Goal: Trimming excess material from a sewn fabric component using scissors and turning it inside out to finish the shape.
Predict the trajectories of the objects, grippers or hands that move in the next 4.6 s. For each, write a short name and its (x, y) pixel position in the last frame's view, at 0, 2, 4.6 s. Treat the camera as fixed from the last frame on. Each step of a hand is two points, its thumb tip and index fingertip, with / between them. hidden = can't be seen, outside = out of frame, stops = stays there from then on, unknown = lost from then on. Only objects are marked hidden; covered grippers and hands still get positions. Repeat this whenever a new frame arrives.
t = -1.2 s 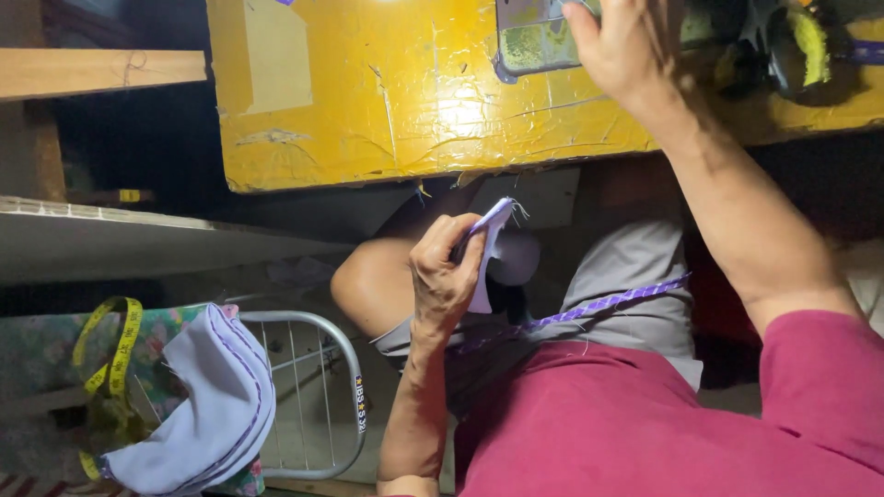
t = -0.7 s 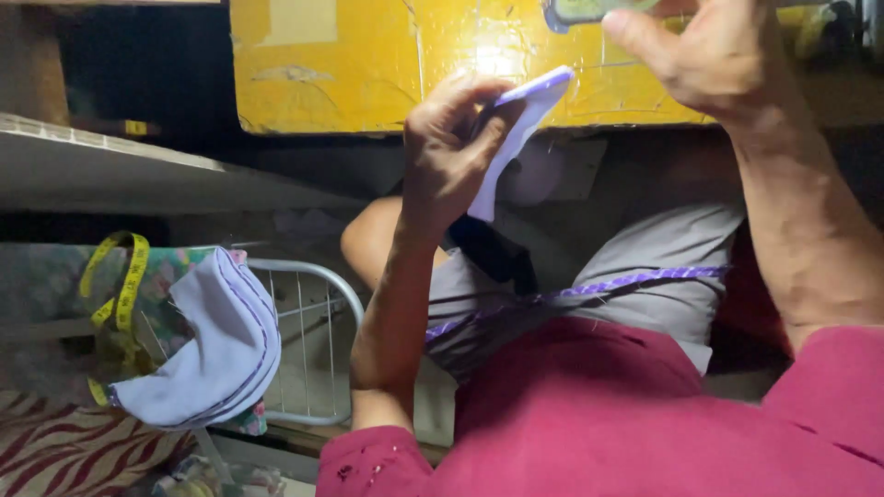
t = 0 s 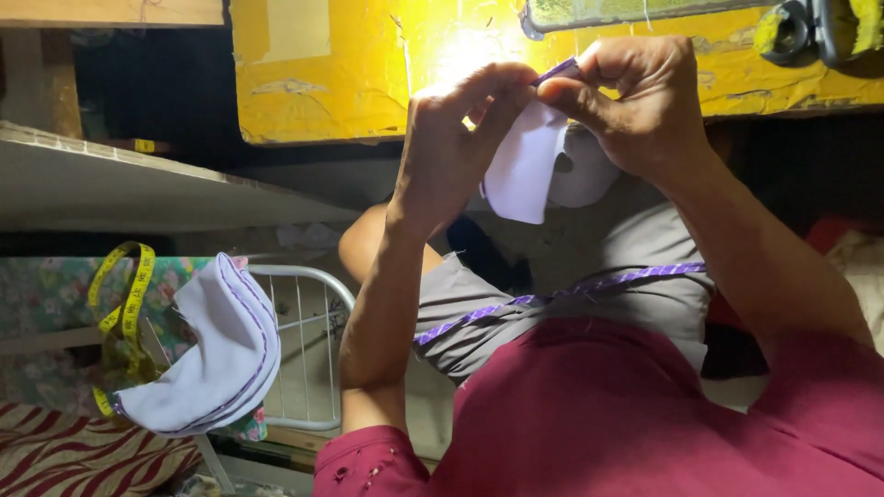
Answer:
lavender fabric piece with purple piping: (536, 159) (580, 104) (577, 87)
left hand: (524, 99)/(538, 80) outside outside
right hand: (542, 92)/(550, 92) (618, 21)/(625, 15) unknown

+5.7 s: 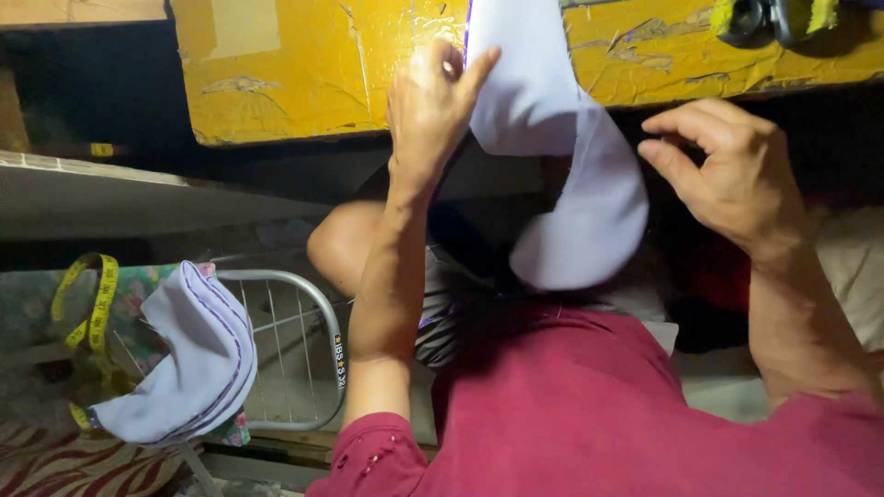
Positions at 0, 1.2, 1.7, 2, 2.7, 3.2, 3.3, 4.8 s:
lavender fabric piece with purple piping: (555, 131) (532, 90) (532, 80) (527, 96) (548, 97) (618, 130) (597, 111) (504, 82)
left hand: (493, 52)/(458, 82) (482, 0)/(467, 24) outside/(450, 10) outside/(442, 1) (511, 139)/(510, 150) (502, 144)/(493, 165) (505, 146)/(491, 168) (462, 36)/(461, 48)
right hand: (642, 146)/(647, 128) outside outside (578, 3)/outside (605, 185)/(614, 190) (790, 204)/(759, 196) (872, 196)/(839, 192) (496, 108)/(492, 64)

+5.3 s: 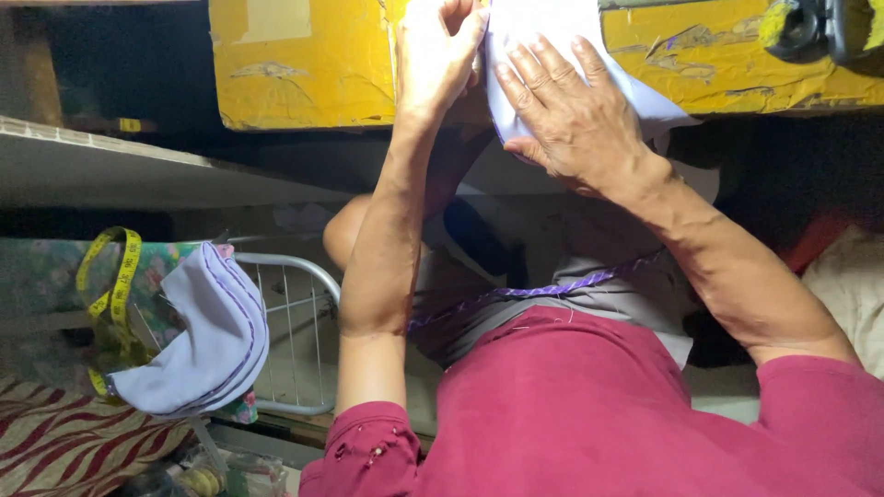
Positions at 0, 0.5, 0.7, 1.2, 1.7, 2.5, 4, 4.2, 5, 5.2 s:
lavender fabric piece with purple piping: (552, 62) (559, 57) (547, 68) (562, 85) (560, 80) (551, 61) (656, 88) (629, 77) (578, 64) (570, 57)
left hand: (481, 6)/(483, 17) (458, 9)/(451, 35) (464, 10)/(456, 39) (493, 10)/(478, 39) (510, 8)/(480, 5) (502, 9)/outside (499, 38)/(475, 21) (498, 38)/(473, 26) (498, 38)/(474, 33) (493, 30)/(468, 26)
right hand: (503, 145)/(500, 65) (504, 144)/(503, 66) (539, 106)/(551, 54) (605, 50)/(607, 32) (592, 62)/(594, 32) (590, 63)/(588, 26) (862, 159)/(868, 173) (834, 53)/(829, 43) outside outside

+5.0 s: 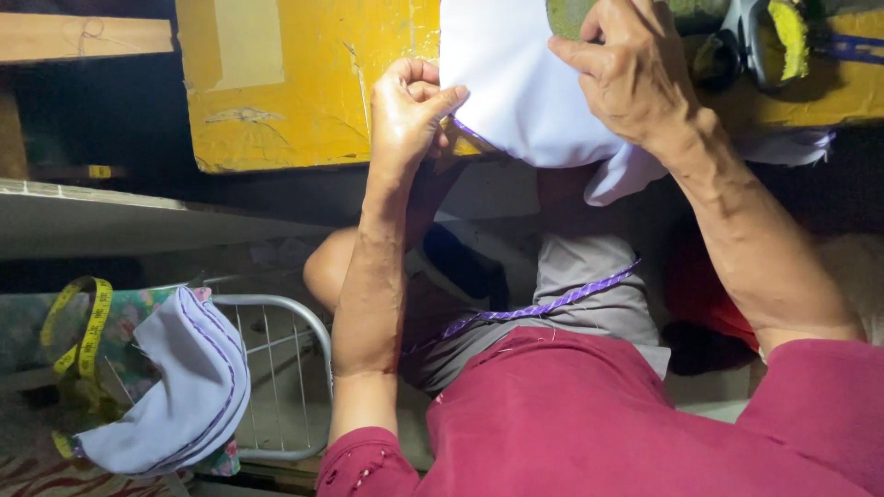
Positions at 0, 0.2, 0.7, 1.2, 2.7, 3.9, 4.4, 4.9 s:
lavender fabric piece with purple piping: (539, 104) (531, 97) (532, 85) (535, 75) (547, 89) (538, 107) (521, 92) (523, 84)
left hand: (464, 83)/(442, 80) (459, 77)/(436, 73) (447, 42)/(424, 33) outside/(392, 20) (462, 45)/(450, 47) (524, 56)/(534, 10) (502, 17)/outside outside/(405, 18)
right hand: (588, 46)/(549, 42) (580, 40)/(543, 39) (570, 9)/(539, 9) (598, 3)/(601, 18) (600, 50)/(606, 54) (572, 34)/(554, 27) (554, 7)/outside (653, 90)/(649, 80)

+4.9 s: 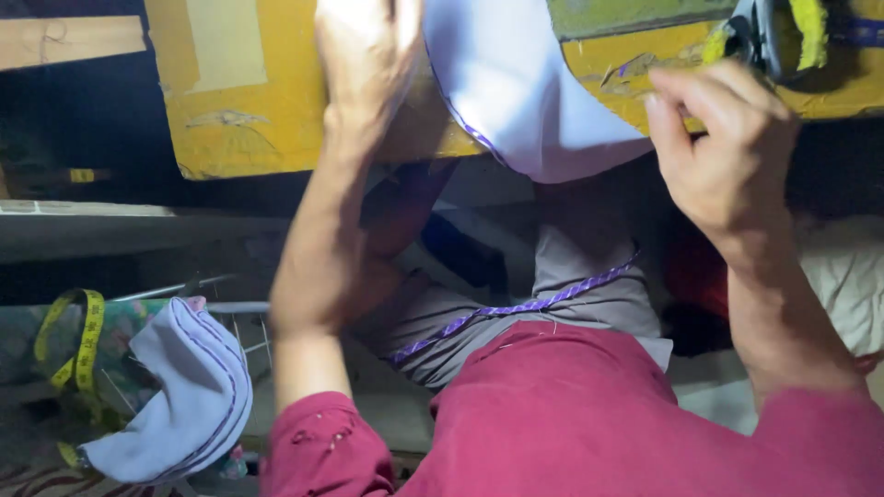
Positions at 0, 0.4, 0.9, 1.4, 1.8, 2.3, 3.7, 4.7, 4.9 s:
lavender fabric piece with purple piping: (518, 83) (523, 107) (500, 103) (503, 105) (504, 96) (510, 98) (534, 99) (527, 83) (528, 85)
left hand: outside/(390, 12) (439, 69)/(446, 135) (468, 114)/(473, 147) (463, 96)/(459, 98) (465, 102)/(457, 105) (473, 102)/(458, 97) (492, 31)/(527, 9) (490, 92)/(509, 60) (493, 85)/(502, 58)
right hand: (657, 89)/(654, 78) (591, 95)/(597, 85) (482, 187)/(496, 110) (512, 141)/(530, 107) (560, 110)/(585, 92) (581, 58)/(544, 30) (568, 11)/(538, 8) (566, 78)/(598, 76) (570, 66)/(589, 57)

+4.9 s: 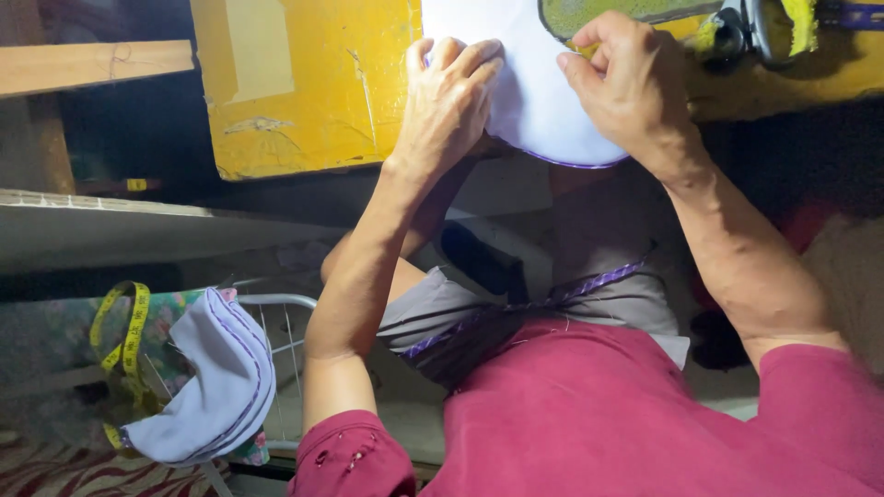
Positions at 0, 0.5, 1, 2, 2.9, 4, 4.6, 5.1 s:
lavender fabric piece with purple piping: (525, 80) (532, 80) (532, 74) (519, 42) (533, 35) (515, 32) stops
left hand: (492, 82)/(500, 56) (501, 68)/(516, 56) (503, 62)/(532, 27) (470, 6)/outside (534, 51)/(534, 9) (504, 28)/outside (522, 58)/outside (494, 40)/outside
right hand: (561, 59)/(580, 50) (568, 64)/(580, 63) (564, 52)/(548, 38) (559, 19)/outside (573, 27)/(585, 48) (545, 46)/(552, 28) (554, 56)/(562, 66) (548, 50)/(562, 73)

